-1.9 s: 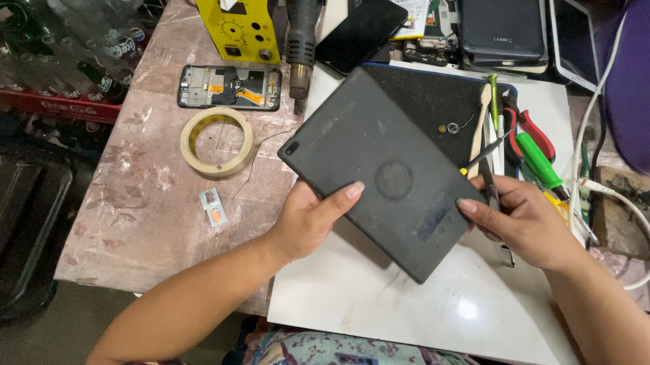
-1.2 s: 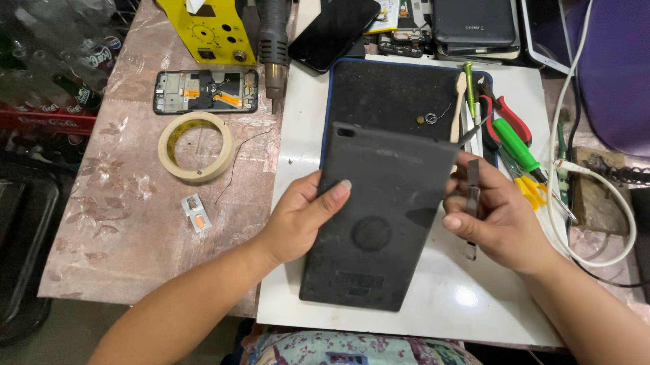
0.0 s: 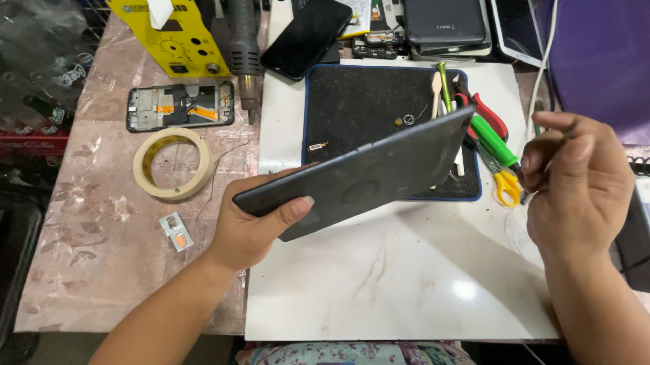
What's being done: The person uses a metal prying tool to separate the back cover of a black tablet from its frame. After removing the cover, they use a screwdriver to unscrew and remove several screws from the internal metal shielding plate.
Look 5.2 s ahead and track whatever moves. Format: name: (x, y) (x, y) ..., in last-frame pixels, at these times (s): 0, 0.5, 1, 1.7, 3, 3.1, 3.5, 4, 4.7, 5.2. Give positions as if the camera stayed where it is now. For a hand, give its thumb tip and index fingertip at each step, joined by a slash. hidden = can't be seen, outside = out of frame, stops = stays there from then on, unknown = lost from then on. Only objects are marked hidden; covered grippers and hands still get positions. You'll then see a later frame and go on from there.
black tablet: (364, 177) (368, 203) (362, 203) (363, 206) (376, 205) (376, 201) (364, 215) (364, 212) (366, 206) (372, 208)
metal prying tool: (548, 162) (507, 167) (505, 179) (502, 198) hidden hidden (503, 217) (510, 205) (501, 205) (501, 200)
left hand: (306, 206)/(312, 178) (322, 222)/(330, 193) (324, 222)/(333, 192) (323, 221)/(330, 196) (385, 320)/(401, 300) (414, 345)/(437, 322) (407, 222)/(425, 202) (415, 218)/(436, 208) (413, 215)/(427, 196) (413, 205)/(422, 193)
right hand: (580, 144)/(543, 134) (507, 165)/(492, 165) (479, 165)/(467, 169) (491, 187)/(464, 184) (471, 207)/(480, 191) (473, 210)/(483, 200) (485, 221)/(469, 206) (483, 217)/(468, 205) (468, 210)/(482, 203) (520, 202)/(508, 189)

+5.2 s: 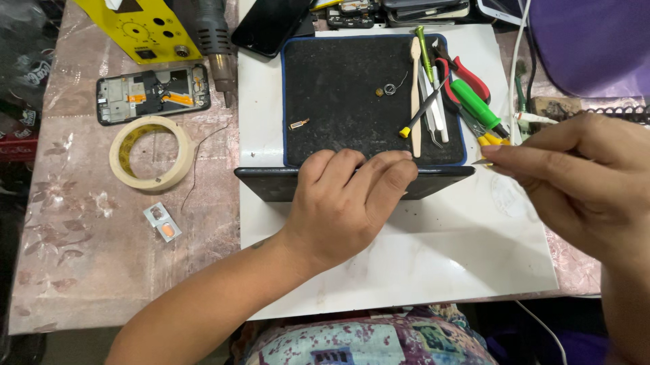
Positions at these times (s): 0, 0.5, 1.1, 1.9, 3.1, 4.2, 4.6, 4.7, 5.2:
metal prying tool: (485, 162) hidden hidden (517, 152) (481, 159) (523, 148) (520, 145) (518, 147) (463, 160)
left hand: (395, 175)/(403, 162) (396, 173)/(402, 163) (399, 173)/(404, 160) (395, 174)/(417, 159) (394, 170)/(412, 154) (396, 177)/(420, 167) (405, 174)/(423, 157) (413, 175)/(428, 156) (411, 165)/(429, 149)
right hand: (505, 163)/(491, 151) (499, 162)/(472, 160) (501, 170)/(462, 161) (488, 158)/(487, 143) (503, 150)/(484, 149) (482, 169)/(479, 163) (473, 165)/(475, 161) (475, 167)/(476, 160) (481, 161)/(466, 148)

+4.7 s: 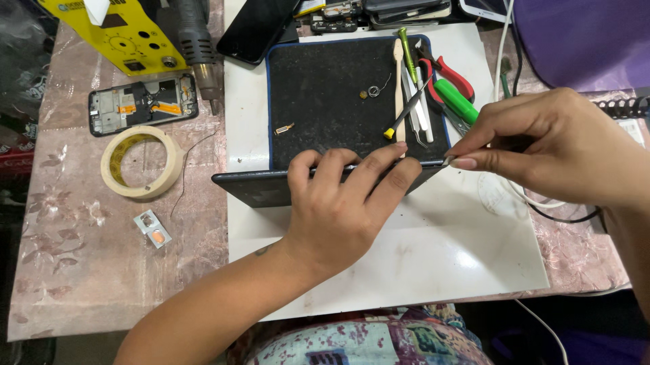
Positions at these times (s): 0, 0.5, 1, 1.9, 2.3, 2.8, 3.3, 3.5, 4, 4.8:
metal prying tool: (503, 146) (447, 161) (461, 159) (487, 156) (441, 160) (486, 161) (476, 161) (473, 161) (438, 161) (481, 170)
left hand: (395, 178)/(408, 159) (393, 168)/(410, 151) (396, 168)/(411, 152) (395, 165)/(409, 150) (396, 166)/(415, 152) (375, 166)/(426, 143) (380, 165)/(423, 152) (380, 167)/(424, 156) (376, 165)/(426, 150) (398, 170)/(431, 150)
right hand: (461, 167)/(462, 161) (467, 161)/(449, 149) (458, 159)/(452, 152) (458, 156)/(451, 150) (449, 164)/(441, 161) (449, 162)/(444, 151) (444, 159)/(440, 151) (444, 161)/(441, 153) (440, 165)/(439, 157) (445, 173)/(444, 166)

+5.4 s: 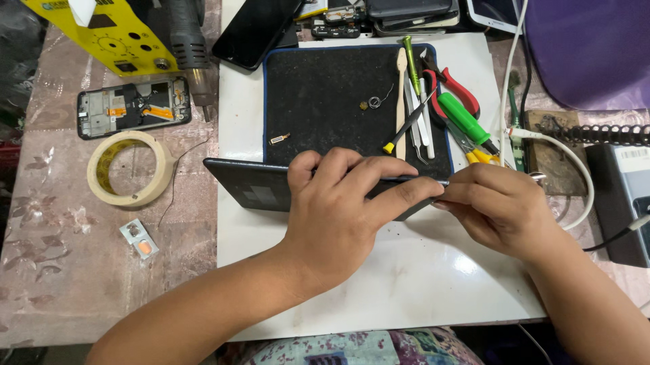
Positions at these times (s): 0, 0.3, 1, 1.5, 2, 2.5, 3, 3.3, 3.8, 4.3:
black tablet: (323, 191) (320, 196) (319, 190) (315, 191) (313, 197) (305, 212) (314, 203) (318, 198) (323, 205) (329, 207)
metal prying tool: (498, 182) (455, 197) (441, 191) (487, 184) (477, 182) hidden hidden hidden (455, 184) (453, 185)
left hand: (380, 190)/(432, 184) (397, 208)/(433, 204) (386, 192)/(424, 184) (386, 192)/(424, 178) (387, 193)/(408, 171) (381, 204)/(399, 173) (396, 204)/(418, 187) (392, 185)/(402, 132) (296, 216)/(269, 198) (306, 217)/(274, 204)
right hand: (441, 203)/(442, 190) (458, 195)/(462, 187) (451, 190)/(451, 189) (436, 198)/(440, 193) (427, 198)/(438, 208) (427, 219)/(443, 194) (418, 197)/(442, 181) (405, 193)/(449, 175) (404, 189)/(445, 173) (404, 194)/(450, 181)

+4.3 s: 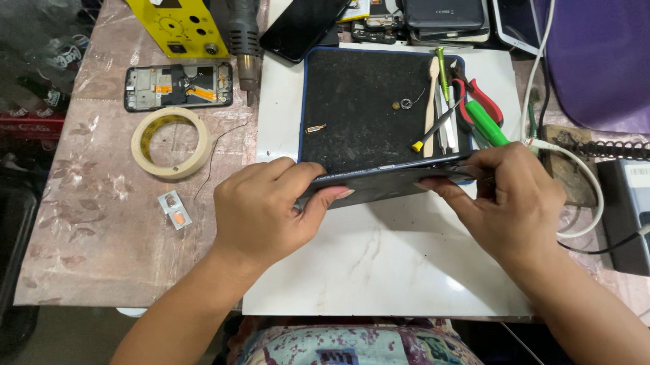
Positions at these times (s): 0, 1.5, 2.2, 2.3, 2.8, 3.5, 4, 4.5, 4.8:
metal prying tool: (477, 176) (482, 197) (483, 185) (480, 187) (526, 176) (614, 154) (609, 147) (603, 140) (605, 151)
left hand: (345, 191)/(317, 177) (393, 190)/(420, 176) (397, 177)/(427, 163) (397, 177)/(426, 164) (399, 176)/(425, 159) (392, 191)/(397, 149) (350, 182)/(331, 160) (352, 186)/(334, 164) (351, 187)/(334, 165)
right hand: (430, 183)/(475, 173) (471, 198)/(470, 181) (500, 184)/(474, 157) (495, 180)/(476, 166) (471, 179)/(463, 166) (452, 179)/(443, 167) (463, 184)/(442, 175) (454, 181)/(434, 172) (452, 174)/(436, 179)

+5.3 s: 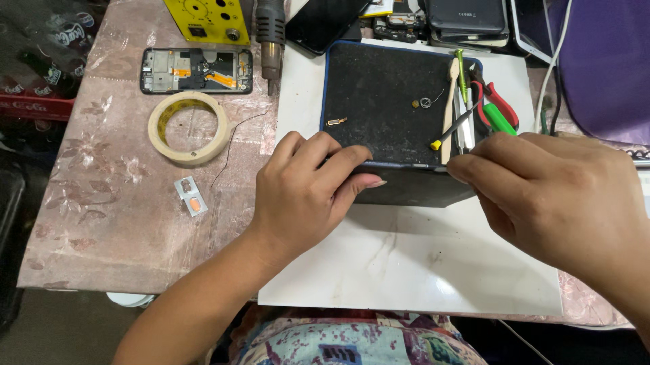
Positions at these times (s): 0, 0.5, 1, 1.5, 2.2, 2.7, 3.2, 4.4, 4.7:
metal prying tool: (640, 163) (621, 175) (529, 182) (635, 169) (621, 137) (604, 123) (604, 156) (556, 112) (552, 111)
left hand: (377, 182)/(364, 158) (378, 188)/(364, 164) (379, 190)/(365, 164) (378, 189)/(363, 164) (378, 191)/(363, 168) (378, 191)/(363, 167) (379, 192)/(366, 164) (377, 198)/(365, 172) (376, 201)/(365, 175)
right hand: (478, 181)/(464, 169) (476, 178)/(458, 175) (468, 181)/(450, 172) (464, 190)/(453, 176) (465, 185)/(446, 177) (439, 182)/(448, 173) (445, 185)/(432, 170) (419, 187)/(429, 181) (420, 190)/(423, 180)

